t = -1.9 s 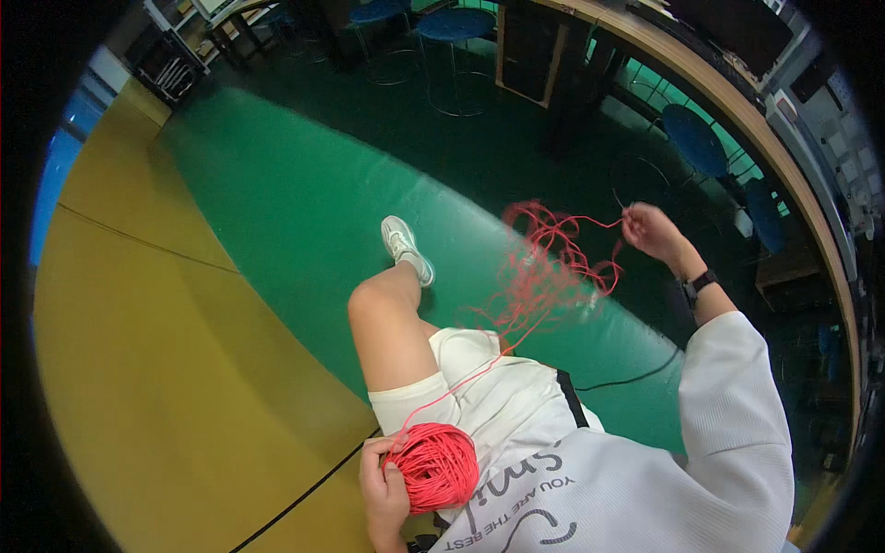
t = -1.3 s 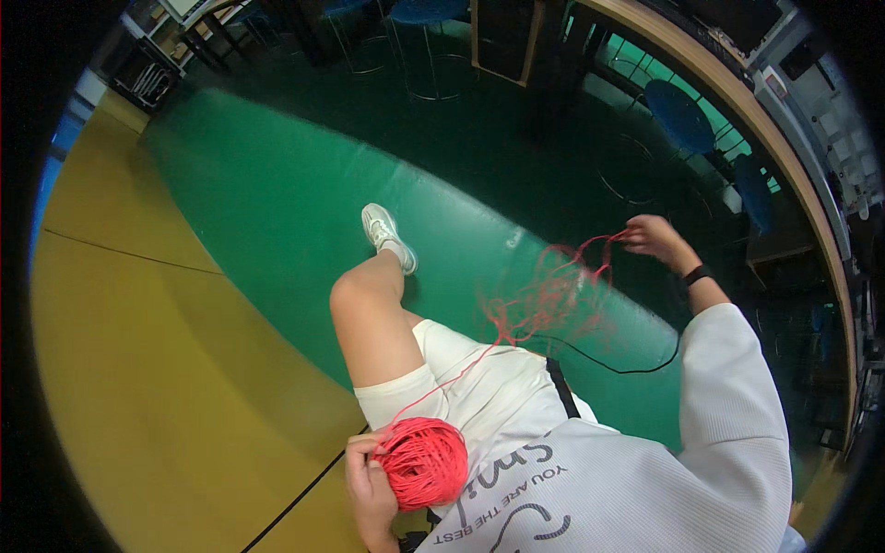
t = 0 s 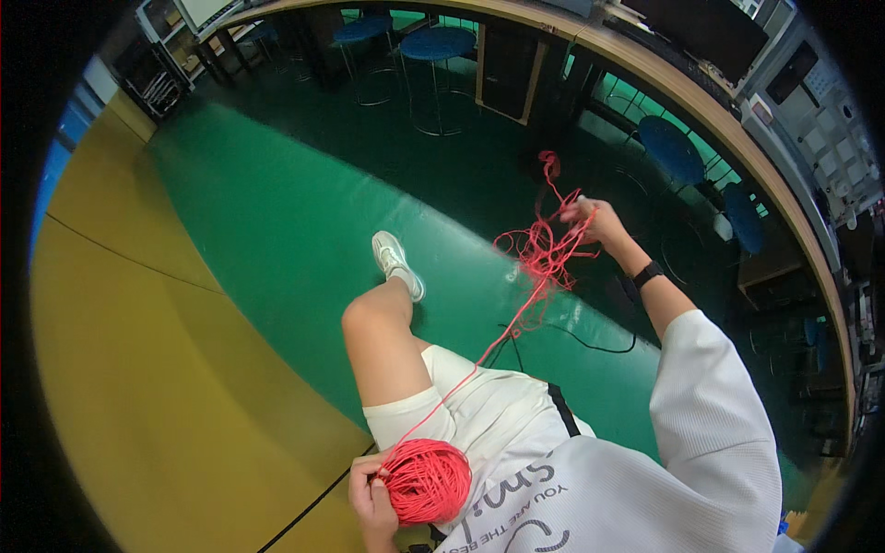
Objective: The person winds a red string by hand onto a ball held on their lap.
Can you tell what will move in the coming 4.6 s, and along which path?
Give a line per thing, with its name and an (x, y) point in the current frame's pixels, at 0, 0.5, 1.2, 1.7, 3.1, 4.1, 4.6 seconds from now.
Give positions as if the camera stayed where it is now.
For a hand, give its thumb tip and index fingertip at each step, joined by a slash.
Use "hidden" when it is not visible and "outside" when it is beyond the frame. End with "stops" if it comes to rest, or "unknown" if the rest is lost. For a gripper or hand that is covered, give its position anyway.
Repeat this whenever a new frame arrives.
ball of red string: (426, 481) (427, 480) (428, 481) (429, 480) (411, 503) stops
loose tangled red string: (546, 252) (525, 247) (514, 286) (500, 328) (469, 326) stops
left hand: (378, 475)/(384, 471) (380, 481)/(385, 473) (382, 482)/(386, 472) (383, 479)/(389, 471) (362, 510)/(355, 512) (356, 506)/(352, 514) (356, 503)/(352, 512)
right hand: (577, 195)/(566, 211) (548, 202)/(545, 228) (532, 178)/(503, 217) (527, 310)/(527, 324) (478, 379)/(480, 376) (482, 360)/(483, 361) (484, 371)/(483, 375)

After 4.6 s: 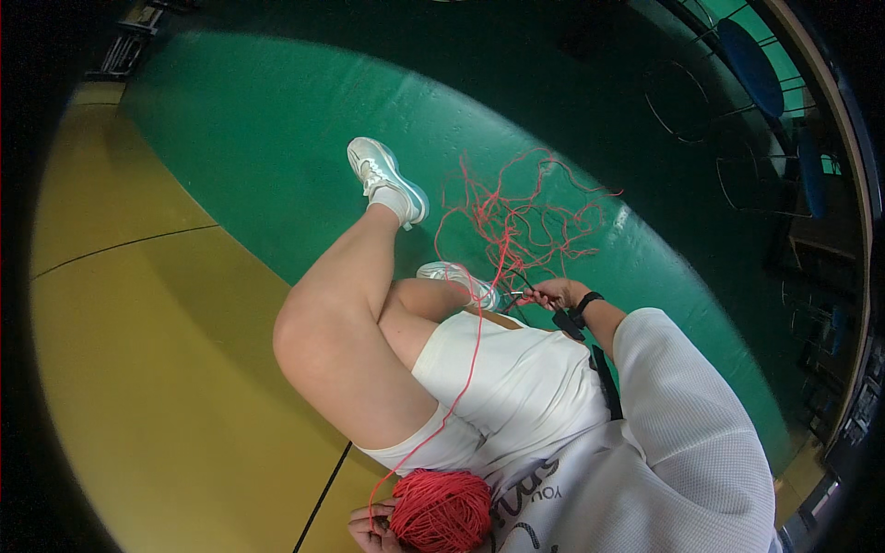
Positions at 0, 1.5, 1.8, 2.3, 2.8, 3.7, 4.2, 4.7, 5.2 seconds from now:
loose tangled red string: (512, 225) (516, 232) (512, 234) (518, 227) (519, 227) (540, 217) (524, 215) (540, 219) (576, 196)
left hand: (383, 521)/(381, 526) (378, 523)/(375, 531) (380, 526)/(376, 532) (377, 522)/(373, 527) (380, 528)/(379, 529) (371, 519)/(369, 512) (374, 521)/(372, 513) (379, 521)/(376, 515) (372, 521)/(367, 511)
right hand: (526, 287)/(524, 293) (518, 296)/(521, 300) (527, 307)/(525, 307) (509, 307)/(510, 308) (503, 283)/(507, 288) (508, 256)/(500, 255) (517, 271)/(522, 274) (501, 274)/(502, 276) (637, 197)/(640, 197)

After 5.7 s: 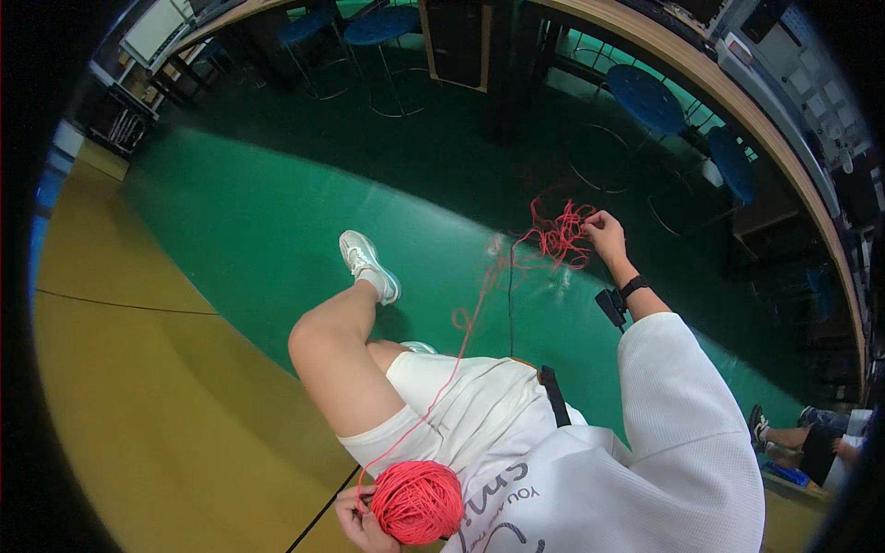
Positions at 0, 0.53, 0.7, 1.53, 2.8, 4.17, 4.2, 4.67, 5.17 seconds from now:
ball of red string: (418, 502) (411, 496) (412, 497) (413, 487) (416, 504) (411, 485) stops
loose tangled red string: (557, 236) (536, 262) (541, 255) (498, 300) (498, 300) (472, 281) (472, 280) (487, 296) (480, 290)
left hand: (368, 510)/(363, 501) (365, 503)/(359, 503) (372, 504)/(366, 508) (367, 493)/(363, 491) (355, 498)/(354, 507) (366, 490)/(369, 490) (366, 490)/(369, 491) (358, 493)/(363, 493) (357, 495)/(362, 494)
right hand: (586, 224)/(587, 223) (580, 234)/(583, 232) (589, 236)/(591, 235) (530, 334)/(534, 336) (545, 235)/(551, 234) (454, 324)/(454, 319) (455, 318)/(457, 314) (465, 358)/(466, 364) (463, 329)/(454, 313)

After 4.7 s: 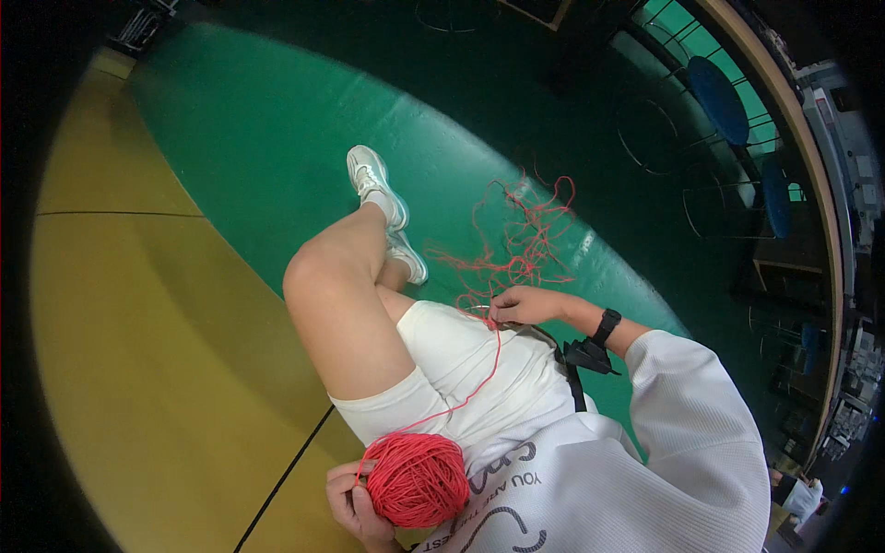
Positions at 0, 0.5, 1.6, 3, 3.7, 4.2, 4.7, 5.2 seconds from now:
ball of red string: (416, 478) (415, 479) (413, 481) (421, 484) (425, 473) (436, 482) (447, 501) (446, 488)
loose tangled red string: (520, 249) (515, 241) (520, 246) (505, 248) (515, 251) (529, 239) (523, 245) (544, 220)
left hand: (357, 486)/(361, 482) (356, 487)/(358, 482) (350, 486)/(355, 482) (359, 490)/(368, 485) (389, 485)/(390, 484) (427, 503)/(410, 484) (412, 502)/(412, 490) (420, 484)/(422, 470)
right hand: (491, 320)/(490, 327) (500, 289)/(491, 265) (531, 245)/(544, 248) (528, 297)/(516, 289) (538, 272)/(550, 277) (559, 276)/(567, 283) (573, 226)/(567, 226) (595, 190)/(588, 182)

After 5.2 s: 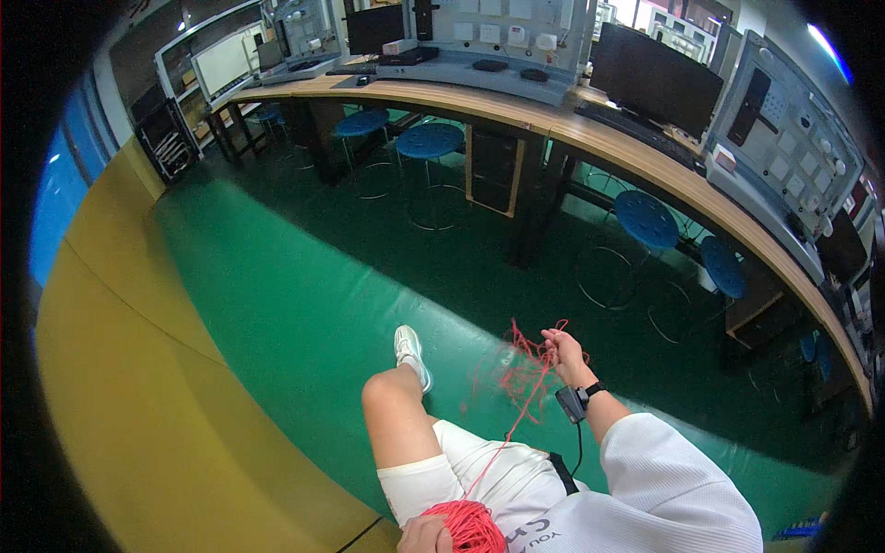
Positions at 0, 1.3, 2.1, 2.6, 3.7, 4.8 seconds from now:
ball of red string: (462, 534) (453, 537) (436, 493) (422, 512) (418, 535) (408, 528)
loose tangled red string: (527, 371) (497, 380) (476, 400) (455, 414) (457, 421) (462, 418)
left hand: (440, 529)/(442, 521) (433, 541)/(425, 528) (467, 519)/(431, 518) (430, 527)/(397, 510) outside/(391, 544) (434, 544)/(383, 520)
right hand: (553, 334)/(548, 330) (458, 490)/(457, 504) (441, 463)/(446, 467) (405, 474)/(393, 474) (414, 488)/(413, 509) (417, 499)/(393, 499)

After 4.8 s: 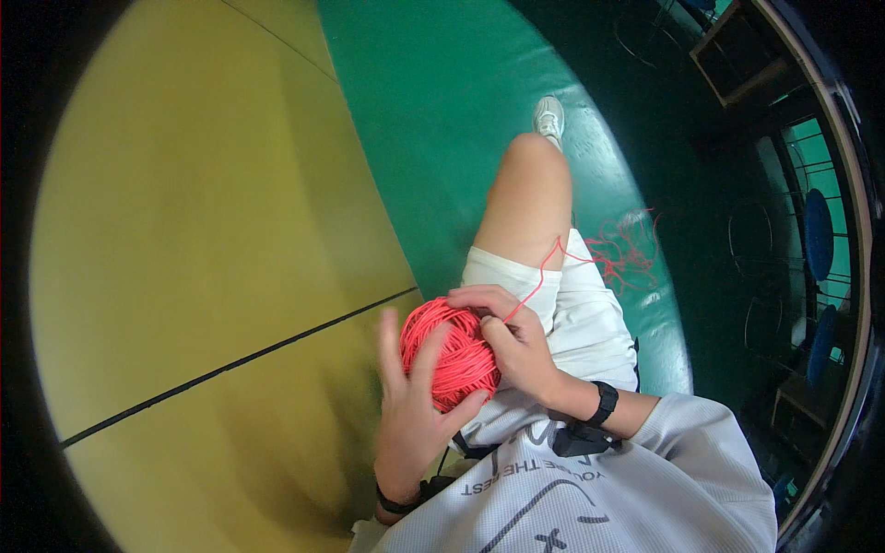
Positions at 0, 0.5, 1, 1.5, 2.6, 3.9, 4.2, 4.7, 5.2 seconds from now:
ball of red string: (451, 354) (450, 345) (465, 322) (449, 326) (477, 301) (521, 325) (496, 343) (492, 334) (476, 343)
loose tangled red string: (619, 253) (614, 255) (608, 250) (613, 251) (646, 261) (618, 238) (614, 252) (609, 249) (619, 244)
left hand: (466, 391)/(427, 328) (443, 372)/(421, 339) (420, 362)/(408, 324) (461, 335)/(449, 302) (467, 316)/(444, 271) (466, 373)/(438, 325) (519, 361)/(479, 309) (461, 356)/(439, 319) (491, 362)/(454, 308)
right hand: (489, 319)/(457, 302) (502, 307)/(462, 291) (528, 277)/(504, 270) (494, 285)/(478, 279) (482, 249)/(465, 252) (530, 270)/(541, 283) (494, 311)/(496, 309) (551, 273)/(520, 264) (514, 294)/(491, 287)

